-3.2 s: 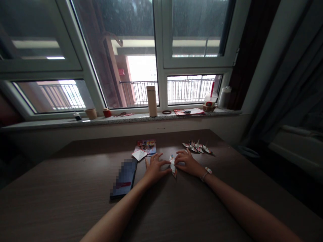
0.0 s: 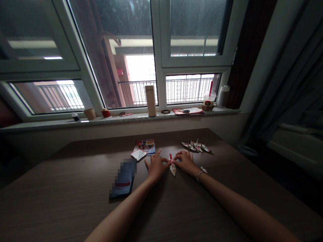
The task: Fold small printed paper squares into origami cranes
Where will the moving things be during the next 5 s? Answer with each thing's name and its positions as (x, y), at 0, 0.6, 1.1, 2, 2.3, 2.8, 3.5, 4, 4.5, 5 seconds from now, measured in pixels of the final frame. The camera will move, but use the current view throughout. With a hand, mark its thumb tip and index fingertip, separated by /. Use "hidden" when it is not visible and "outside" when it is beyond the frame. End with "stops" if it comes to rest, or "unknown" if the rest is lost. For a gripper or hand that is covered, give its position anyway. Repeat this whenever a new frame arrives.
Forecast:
left hand: (170, 162)/(169, 163) (171, 163)/(170, 159) (171, 162)/(169, 161) (169, 163)/(168, 159) (168, 163)/(167, 157) (169, 162)/(168, 162) stops

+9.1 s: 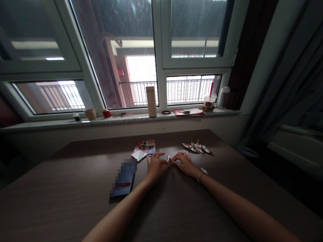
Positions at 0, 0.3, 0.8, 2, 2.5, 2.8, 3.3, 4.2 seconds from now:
left hand: (169, 166)/(169, 165) (168, 162)/(168, 164) (168, 163)/(167, 164) (168, 163)/(166, 159) (168, 162)/(167, 161) stops

